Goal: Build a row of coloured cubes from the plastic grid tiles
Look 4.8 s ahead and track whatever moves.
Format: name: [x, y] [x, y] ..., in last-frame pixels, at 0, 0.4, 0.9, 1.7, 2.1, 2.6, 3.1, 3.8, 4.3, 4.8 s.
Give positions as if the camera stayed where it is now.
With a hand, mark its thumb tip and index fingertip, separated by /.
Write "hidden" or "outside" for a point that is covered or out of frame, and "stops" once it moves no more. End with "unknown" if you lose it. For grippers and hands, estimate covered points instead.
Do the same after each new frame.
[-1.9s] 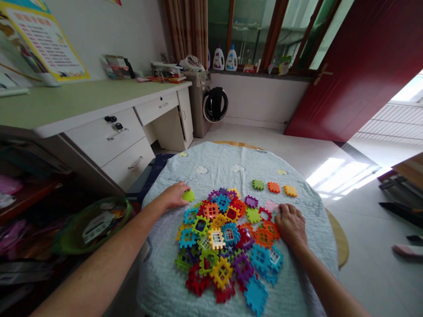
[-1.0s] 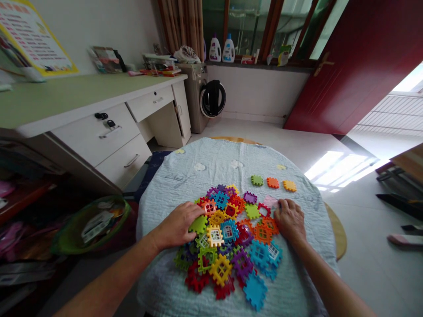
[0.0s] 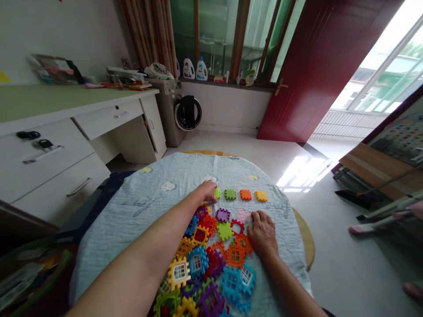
left hand: [215, 203]/[216, 190] [216, 201]/[217, 191] [220, 200]/[219, 190] [216, 200]/[217, 191] [215, 201]/[216, 192] [215, 201]/[216, 189] [202, 200]/[204, 183] [188, 229]/[193, 212] [181, 240]/[186, 227] [175, 248]/[181, 232]

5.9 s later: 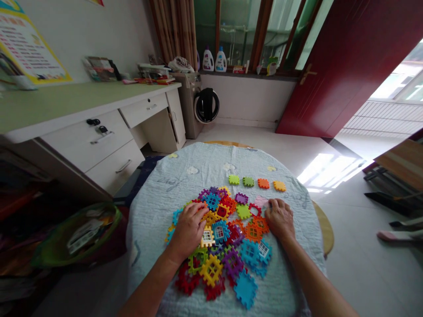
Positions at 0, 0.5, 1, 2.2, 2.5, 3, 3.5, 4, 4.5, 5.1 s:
left hand: [204, 219]/[210, 212] [203, 217]/[207, 210] [211, 213]/[216, 207] [195, 203]/[199, 196] [212, 207]/[221, 197] [182, 206]/[188, 204] [170, 219]/[177, 207] [173, 227]/[180, 220] [170, 203]/[173, 196] [171, 197]/[172, 194]
right hand: [270, 208]/[270, 202] [270, 208]/[270, 202] [270, 208]/[270, 202] [270, 207]/[270, 202] [270, 208]/[270, 202] [269, 207]/[270, 202] [270, 207]/[270, 202] [270, 207]/[270, 202] [271, 207]/[271, 203] [210, 207]/[207, 199]

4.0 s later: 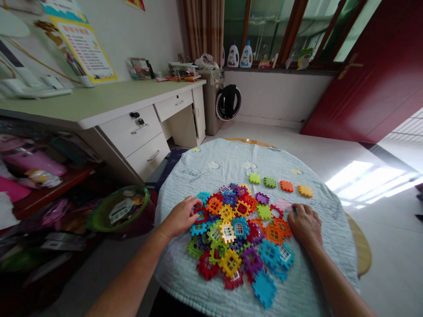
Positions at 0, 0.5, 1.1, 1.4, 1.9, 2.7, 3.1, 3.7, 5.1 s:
light blue window tile: [204, 197] [204, 197] [204, 197] [204, 197] [204, 197] [200, 198] [225, 178] [237, 176] [237, 174]
blue window tile: [229, 198] [229, 198] [229, 201] [240, 194] [241, 201] hidden hidden hidden hidden
left hand: [196, 215]/[202, 210] [192, 193]/[195, 187] [193, 188]/[194, 185] [193, 188]/[194, 185] [193, 182]/[194, 182] stops
right hand: [292, 212]/[293, 206] [294, 211]/[294, 207] [230, 202]/[227, 194] [239, 199]/[239, 195] [239, 208]/[237, 195] [200, 202]/[205, 195] [224, 183]/[224, 175] [238, 183]/[238, 174] [240, 181]/[238, 169]

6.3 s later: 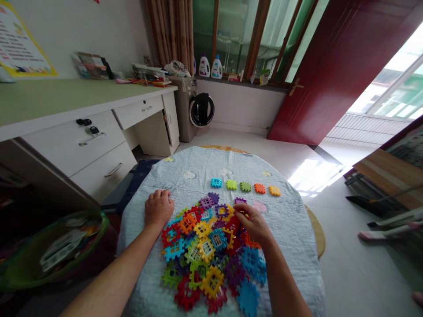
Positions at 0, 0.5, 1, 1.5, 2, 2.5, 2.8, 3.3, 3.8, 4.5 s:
purple solid tile: [240, 202] [240, 202] [240, 202] [240, 202] [240, 202] [240, 202] [244, 198] [247, 205] [221, 198] [204, 203]
right hand: [238, 213]/[233, 209] [257, 213]/[255, 213] [244, 227]/[241, 219] [258, 217]/[256, 216] [258, 209]/[254, 208] [246, 210]/[239, 204] [249, 198]/[245, 199] [247, 211]/[243, 200] [223, 205]/[215, 191] [208, 209]/[201, 200]

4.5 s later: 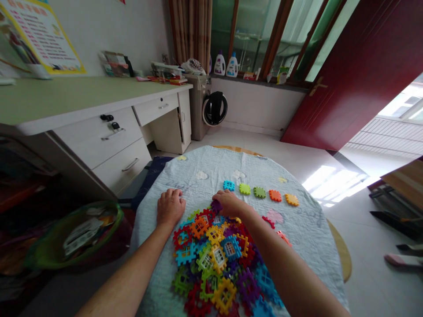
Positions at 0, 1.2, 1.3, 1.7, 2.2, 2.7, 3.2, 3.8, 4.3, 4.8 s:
purple solid tile: [216, 206] [210, 184] stops
right hand: [220, 213]/[213, 203] [211, 191]/[211, 182] [211, 191]/[210, 182] [211, 189]/[210, 180] [222, 183]/[223, 172] [278, 219]/[277, 215] [283, 223]/[279, 221] [284, 223]/[280, 221] [288, 223]/[284, 220] [266, 224]/[264, 217]

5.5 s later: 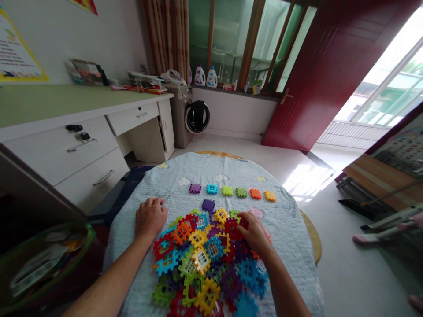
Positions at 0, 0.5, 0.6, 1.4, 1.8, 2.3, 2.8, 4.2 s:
red solid tile: hidden hidden hidden hidden [240, 221] [240, 221] [227, 205] [177, 188]
red open frame tile: [242, 223] [239, 223] [240, 222] [246, 215] [248, 211] hidden hidden hidden
right hand: [239, 227]/[236, 219] [237, 224]/[234, 217] [240, 224]/[236, 218] [231, 235]/[223, 223] [243, 215]/[244, 208] [237, 227]/[237, 217] [226, 213]/[224, 200] [180, 187]/[184, 174]

